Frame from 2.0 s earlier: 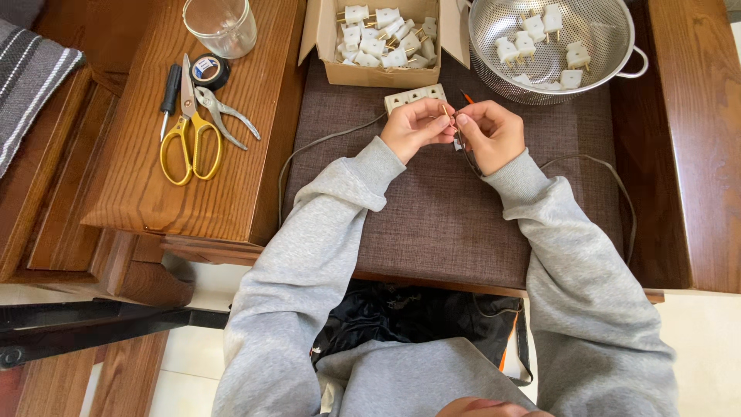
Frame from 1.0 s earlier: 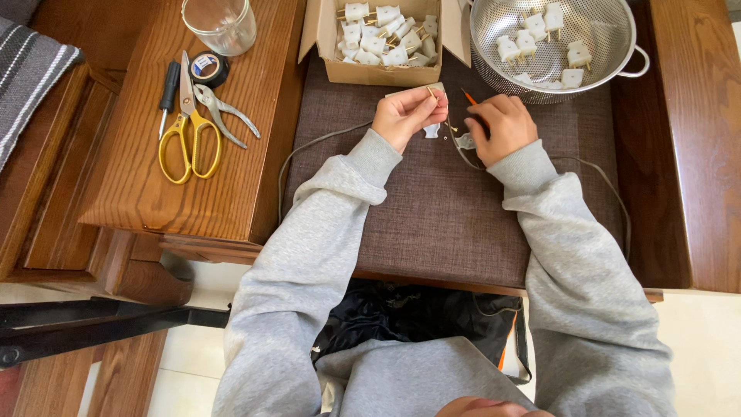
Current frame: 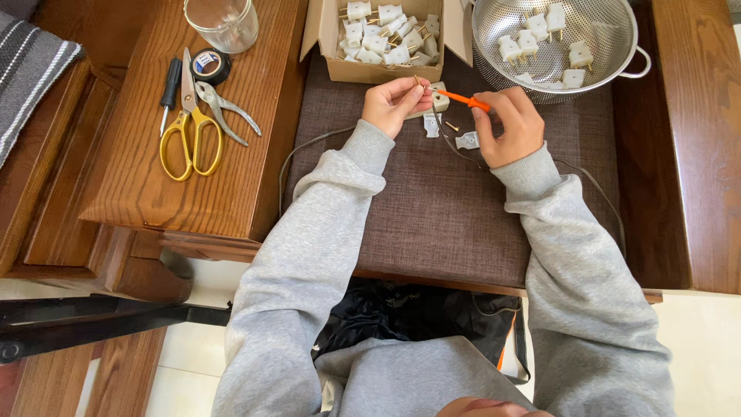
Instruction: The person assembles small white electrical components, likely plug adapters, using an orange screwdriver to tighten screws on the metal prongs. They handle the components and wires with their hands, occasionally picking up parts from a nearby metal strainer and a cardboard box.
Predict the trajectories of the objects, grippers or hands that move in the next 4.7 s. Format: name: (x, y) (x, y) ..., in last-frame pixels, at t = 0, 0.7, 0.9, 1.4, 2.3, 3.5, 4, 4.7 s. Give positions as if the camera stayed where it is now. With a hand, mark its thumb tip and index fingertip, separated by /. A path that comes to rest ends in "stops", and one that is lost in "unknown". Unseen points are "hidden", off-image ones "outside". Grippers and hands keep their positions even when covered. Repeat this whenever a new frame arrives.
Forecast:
orange screwdriver: (472, 102) (473, 104) (477, 107) (479, 107) (485, 103) stops
brass plug pin: (417, 82) (424, 89) (424, 88) (425, 90) (428, 92) stops
left hand: (423, 88)/(428, 83) (427, 96)/(432, 92) (424, 95)/(430, 88) (428, 97)/(433, 89) (428, 97)/(434, 91) (431, 99)/(435, 90) (428, 96)/(433, 89) (433, 102)/(438, 95)
right hand: (479, 106)/(477, 97) (487, 108)/(475, 94) (479, 110)/(480, 105) (487, 106)/(489, 105) (495, 105)/(497, 98) (500, 102)/(509, 95) (497, 98)/(502, 100) (510, 92)/(511, 115)

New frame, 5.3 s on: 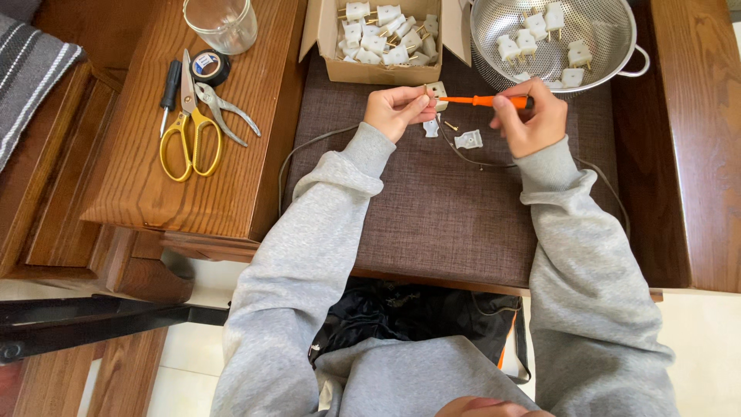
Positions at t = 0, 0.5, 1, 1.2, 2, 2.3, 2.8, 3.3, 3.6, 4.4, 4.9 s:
orange screwdriver: (486, 101) (487, 104) (487, 103) (483, 101) (490, 96) (477, 92) (469, 96) stops
grey power cord: (454, 151) (454, 151) (454, 150) (454, 149) (458, 147) (458, 148) (467, 166) (468, 166) (469, 166) (453, 175) (446, 176)
brass plug pin: (426, 90) (429, 93) (428, 91) (425, 88) (430, 84) (424, 82) (439, 98) (442, 100) (461, 107) (461, 115) (473, 107)
left hand: (429, 99)/(434, 94) (431, 101)/(435, 93) (429, 97)/(433, 90) (428, 95)/(432, 87) (432, 89)/(435, 81) (428, 87)/(432, 76) (446, 105)/(452, 99) (452, 112)/(450, 87) (450, 112)/(447, 81) (456, 124)/(465, 127) (462, 132)/(465, 113)
right hand: (499, 94)/(502, 100) (496, 96)/(503, 103) (500, 96)/(501, 98) (489, 101)/(496, 92) (513, 88)/(507, 92) (486, 102)/(483, 87) (451, 133)/(448, 126) (449, 133)/(455, 131) (451, 129)/(457, 125) (466, 115)/(462, 108) (477, 107)/(475, 107)

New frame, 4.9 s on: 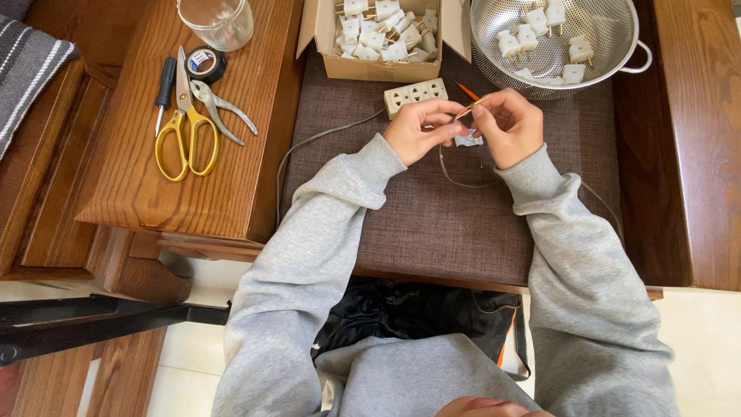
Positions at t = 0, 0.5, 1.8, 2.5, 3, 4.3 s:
grey power cord: (446, 175) (435, 175) (441, 160) (436, 168) (436, 174) (436, 178)
brass plug pin: (474, 104) (475, 100) (451, 74) (448, 84) (458, 101) (449, 103)
left hand: (462, 130)/(465, 111) (452, 117)/(457, 111) (440, 99)/(443, 96) (446, 101)/(448, 92) (451, 116)/(450, 102) (455, 125)/(449, 113)
right hand: (477, 105)/(475, 105) (478, 105)/(476, 109) (475, 111)/(472, 102) (466, 134)/(466, 128) (473, 107)/(471, 96) (463, 115)/(458, 116)

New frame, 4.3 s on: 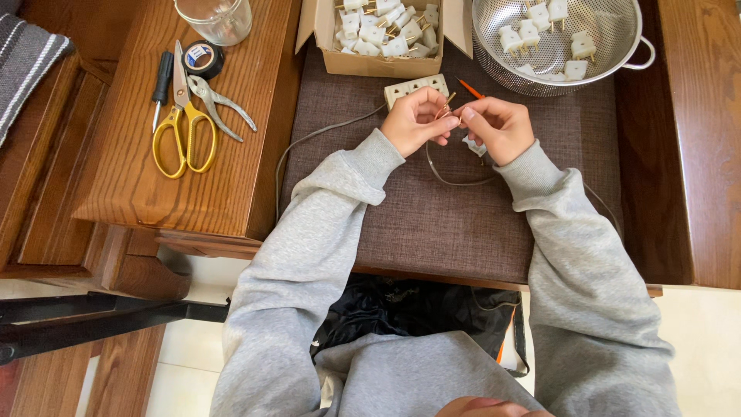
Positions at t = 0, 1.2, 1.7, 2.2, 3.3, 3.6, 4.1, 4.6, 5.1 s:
orange screwdriver: (474, 91) (475, 103) (473, 109) (469, 111) (477, 94) (484, 85) (483, 90) (482, 94) (482, 96)
grey power cord: (437, 175) (433, 159) (432, 159) (433, 162) (432, 153) (433, 152) (431, 157) stops
brass plug pin: (450, 98) (416, 82) hidden hidden (413, 77) (416, 73) (415, 82) stops
brass plug pin: (457, 112) (426, 80) (426, 81) hidden (424, 73) (427, 69) (427, 79) stops
left hand: (457, 121)/(451, 109) (427, 90)/(431, 78) (426, 89)/(430, 78) (434, 92)/(434, 79) (426, 81)/(424, 69) (430, 77)/(429, 65) (429, 87)/(427, 75) stops
right hand: (464, 111)/(459, 112) (483, 103)/(473, 96) (475, 109)/(468, 99) (481, 100)/(472, 112) (506, 90)/(485, 90) (495, 91)/(509, 84) (493, 92)/(510, 78) (507, 86)/(496, 86) (494, 96)/(500, 88)

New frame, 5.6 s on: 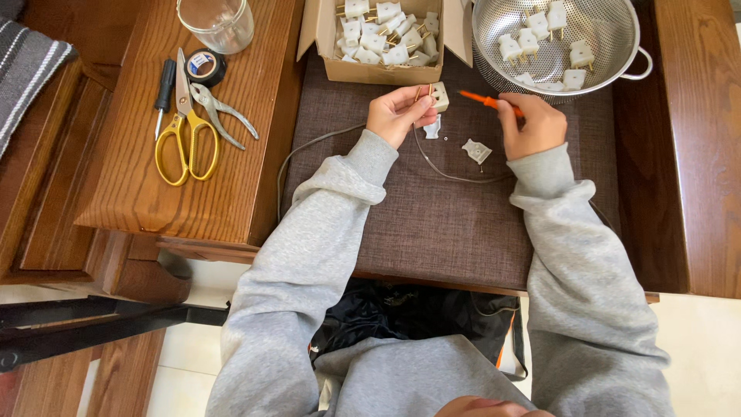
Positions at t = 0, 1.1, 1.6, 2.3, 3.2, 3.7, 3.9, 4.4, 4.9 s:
orange screwdriver: (492, 103) (471, 122) stops
grey power cord: (434, 168) (441, 187) (441, 183) (442, 179) (442, 181) (442, 184) stops
brass plug pin: (417, 93) (445, 120) (450, 119) (456, 118) (457, 106) (463, 121) stops
brass plug pin: (430, 90) hidden hidden (487, 107) (475, 120) (472, 125) stops
left hand: (431, 100)/(429, 88) (455, 136)/(457, 111) (454, 138)/(462, 107) (445, 122)/(460, 106) (449, 120)/(450, 109) (455, 130)/(457, 119) (455, 130)/(457, 119) (456, 131)/(458, 120) (457, 137)/(459, 120)
right hand: (502, 99)/(500, 95) (457, 138)/(458, 129) (483, 110)/(488, 99) (483, 111)/(489, 100) (469, 124)/(471, 116) (469, 129)/(467, 122) stops

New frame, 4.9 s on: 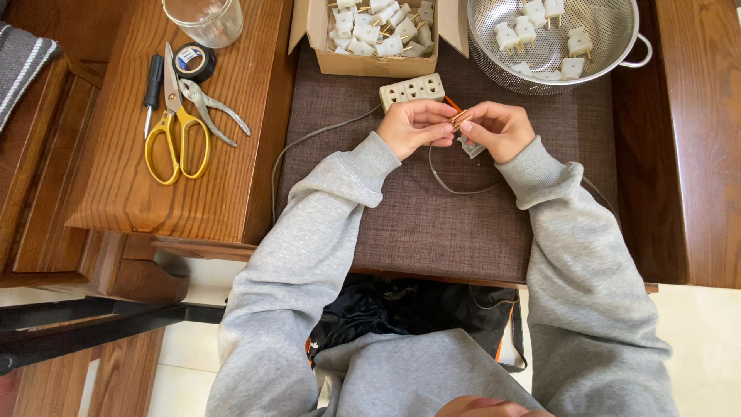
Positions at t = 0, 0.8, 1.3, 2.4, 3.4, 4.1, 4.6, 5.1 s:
orange screwdriver: (455, 105) (455, 105) (455, 105) (468, 119) (486, 92) (479, 102) (480, 102) (484, 100)
grey power cord: (440, 182) (436, 179) (436, 181) (443, 168) (447, 156) (446, 158) stops
brass plug pin: (459, 115) (448, 110) (450, 113) (432, 91) (410, 80) (414, 83) stops
brass plug pin: (464, 119) (457, 117) (456, 121) (440, 91) (421, 77) (425, 81) stops
left hand: (453, 129)/(455, 112) (449, 122)/(447, 108) (447, 126)/(445, 114) (437, 102)/(431, 87) (420, 90)/(423, 77) (424, 93)/(425, 80) stops
right hand: (460, 122)/(458, 117) (463, 117)/(460, 108) (462, 116)/(459, 115) (478, 121)/(486, 113) (502, 96)/(498, 93) (493, 96)/(488, 98) (487, 99)/(489, 97) (493, 101)/(503, 89)

